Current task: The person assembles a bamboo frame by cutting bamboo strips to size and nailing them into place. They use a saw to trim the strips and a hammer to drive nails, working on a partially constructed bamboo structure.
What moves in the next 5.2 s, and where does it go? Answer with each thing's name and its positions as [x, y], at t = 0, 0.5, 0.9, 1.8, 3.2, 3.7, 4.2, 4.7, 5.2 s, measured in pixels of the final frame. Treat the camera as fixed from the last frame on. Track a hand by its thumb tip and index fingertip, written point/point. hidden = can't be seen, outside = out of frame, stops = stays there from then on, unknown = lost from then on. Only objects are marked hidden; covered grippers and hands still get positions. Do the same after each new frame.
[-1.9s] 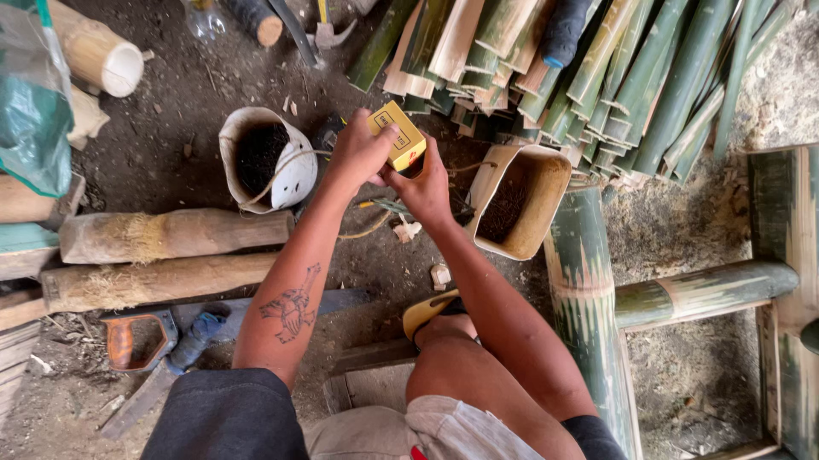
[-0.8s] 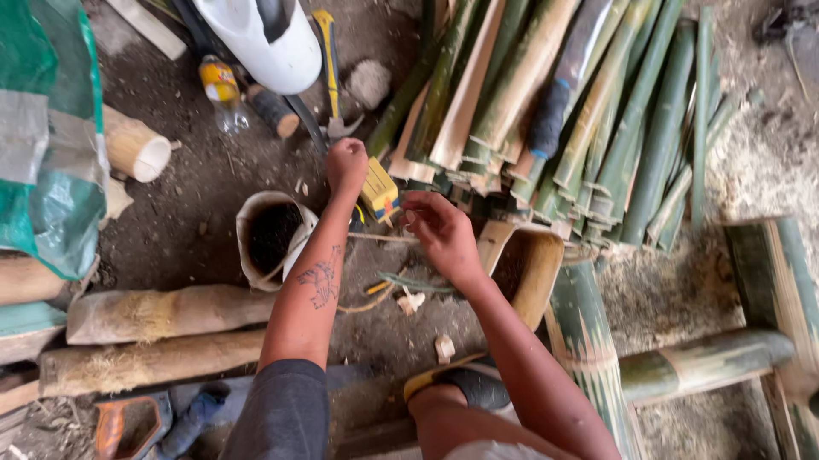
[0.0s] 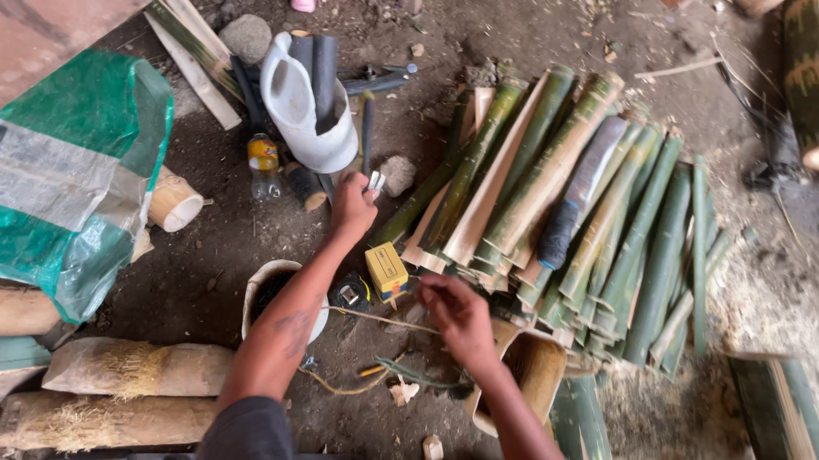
yellow and black claw hammer: [367, 144] [640, 356] outside outside outside outside stops
left hand: [373, 188]/[367, 182] [526, 386]/[527, 369] [614, 458]/[630, 447] outside outside outside outside outside outside
right hand: [427, 296]/[420, 282] [561, 357]/[570, 321] outside outside outside outside outside unknown

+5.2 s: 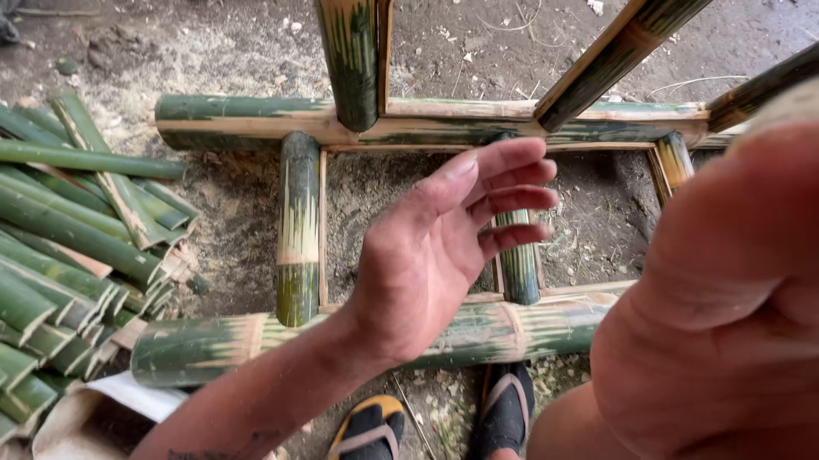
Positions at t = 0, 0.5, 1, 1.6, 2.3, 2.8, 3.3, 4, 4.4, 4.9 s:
yellow and black claw hammer: [389, 306] [389, 306] [389, 306] [389, 306] [368, 283] [447, 269] [592, 256] [597, 263] stops
pale split bamboo strip: hidden hidden hidden hidden outside [140, 227] [443, 247] [454, 276] [456, 272] [448, 272]
left hand: [460, 176]/[533, 162] [411, 186]/[470, 172] [269, 265]/[277, 253] [132, 395]/[143, 406] [7, 340]/outside [220, 317]/[196, 324] [361, 294]/[353, 283] [411, 283]/[400, 260] [440, 285]/[427, 265] [444, 280]/[434, 265]
right hand: [707, 267]/[779, 103] [568, 268]/[590, 133] [344, 260]/[325, 178] [172, 420]/[160, 406] [375, 292]/[377, 259] [451, 272]/[455, 264] [601, 273]/[606, 251] [486, 280]/[496, 247] [535, 253]/[550, 247] [527, 262]/[549, 258]

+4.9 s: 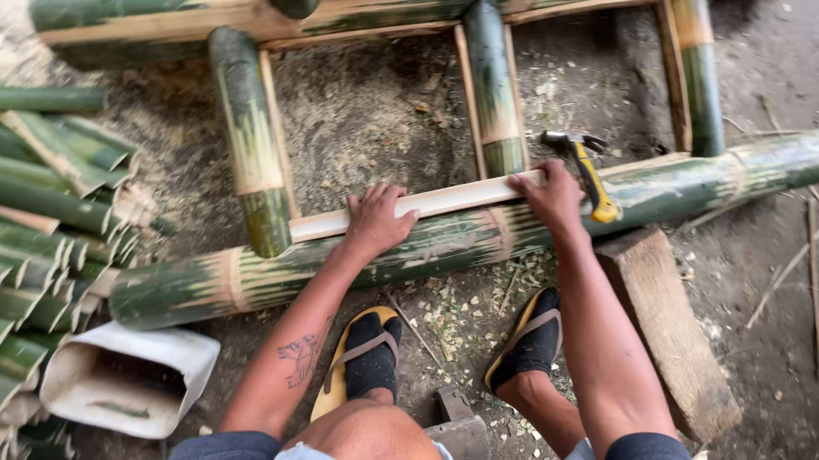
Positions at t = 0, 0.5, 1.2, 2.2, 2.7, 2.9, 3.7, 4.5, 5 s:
pale split bamboo strip: [420, 204] [408, 202] [482, 126] [476, 158] [473, 143] [472, 142] [546, 147] outside outside
left hand: [415, 216]/[403, 199] [461, 187]/[450, 182] [471, 126]/[445, 105] [485, 197]/[505, 177] [475, 213]/[500, 184] [473, 213]/[499, 184] [583, 244]/[574, 197] outside outside
right hand: [511, 182]/[537, 174] [502, 174]/[528, 165] [515, 237]/[527, 215] [496, 259]/[496, 268] [497, 255]/[498, 264] [496, 255]/[496, 263] [631, 287]/[622, 288] outside outside

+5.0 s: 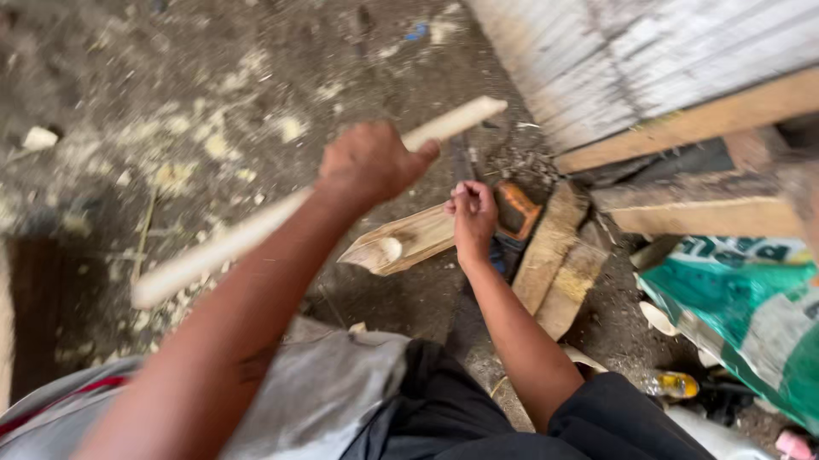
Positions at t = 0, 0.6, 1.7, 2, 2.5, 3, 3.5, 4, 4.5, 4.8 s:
pale split bamboo strip: [322, 202] [212, 99] [128, 289] [124, 293] [121, 295] [107, 290] [104, 284] [125, 305] [124, 313] [129, 318]
machete with blue wrapped handle: [494, 256] [439, 190] outside outside outside outside outside [18, 257] [35, 264] [25, 250]
left hand: [427, 149]/[382, 175] [215, 101]/[214, 144] [85, 250]/[137, 262] [67, 247]/[125, 271] [143, 307]/[152, 305] [124, 312]/[130, 311] [130, 315]/[137, 311] [154, 310]/[154, 311] [142, 308]/[150, 312] [140, 311]/[148, 316]
right hand: [458, 192]/[459, 189] [440, 204]/[447, 208] [124, 255]/[103, 223] [125, 263]/[107, 235] [125, 262]/[112, 236] [96, 265]/[85, 239] [86, 257]/[79, 233] [131, 268]/[125, 246] [103, 275]/[87, 253] [100, 272]/[89, 252]

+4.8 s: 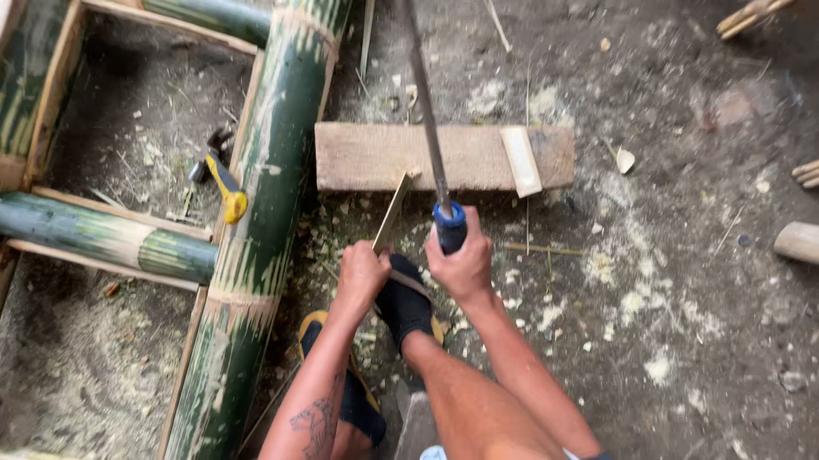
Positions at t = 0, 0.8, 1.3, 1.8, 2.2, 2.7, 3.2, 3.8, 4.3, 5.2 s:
yellow and black claw hammer: [224, 181] [224, 181] [245, 176] [267, 172] [230, 183] [214, 277] outside outside [205, 459] [184, 440]
pale split bamboo strip: [379, 240] [189, 330] [197, 379] [134, 295] [135, 290] [131, 292] [127, 283] stops
machete with blue wrapped handle: [439, 179] [413, 104] stops
left hand: [388, 246]/[382, 249] [212, 355]/[181, 347] [217, 363]/[191, 348] [154, 307]/[147, 275] [159, 293]/[178, 301] [146, 305]/[171, 308] outside outside outside outside
right hand: [435, 229]/[447, 214] [264, 282]/[264, 261] [223, 242]/[211, 225] [230, 226]/[234, 192] [184, 254]/[186, 210] [174, 372]/[185, 361] outside outside outside outside

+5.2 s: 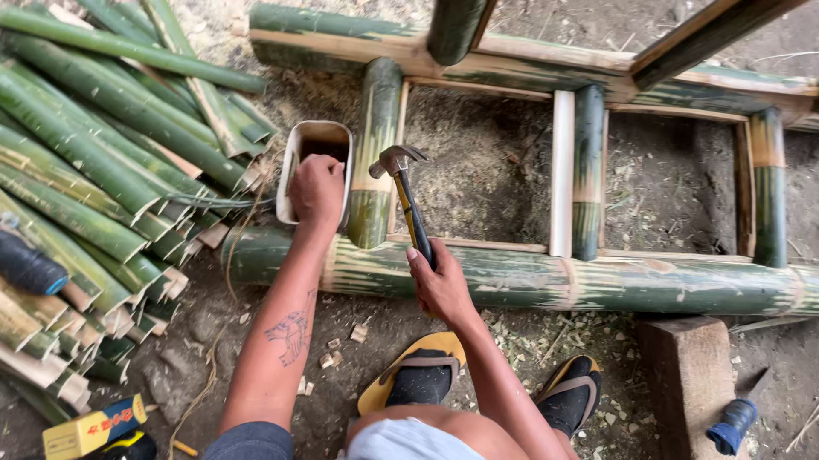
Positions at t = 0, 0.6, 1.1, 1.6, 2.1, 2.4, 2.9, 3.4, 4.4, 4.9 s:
yellow and black claw hammer: [413, 217] [609, 158] [594, 132] [593, 115] [596, 134] [598, 142] [590, 114] [596, 122] [587, 119] [527, 155]
pale split bamboo strip: [562, 174] [562, 174] [550, 177] [553, 173] [555, 166] [553, 169] [551, 167] [551, 167] [557, 163] [552, 146]
left hand: [339, 165]/[336, 168] [546, 104]/[547, 100] [557, 95]/[554, 91] [560, 93]/[554, 92] [560, 93]/[551, 83] [566, 127]/[544, 139] [564, 122]/[546, 134] [560, 124]/[545, 135] [563, 121]/[545, 129] [478, 137]/[474, 136]
right hand: [408, 250]/[415, 259] [600, 189]/[590, 196] [592, 153]/[581, 172] [589, 141]/[587, 158] [592, 160]/[584, 175] [593, 164]/[585, 181] [586, 139]/[584, 154] [588, 139]/[580, 150] [584, 140]/[582, 156] [530, 189]/[520, 203]

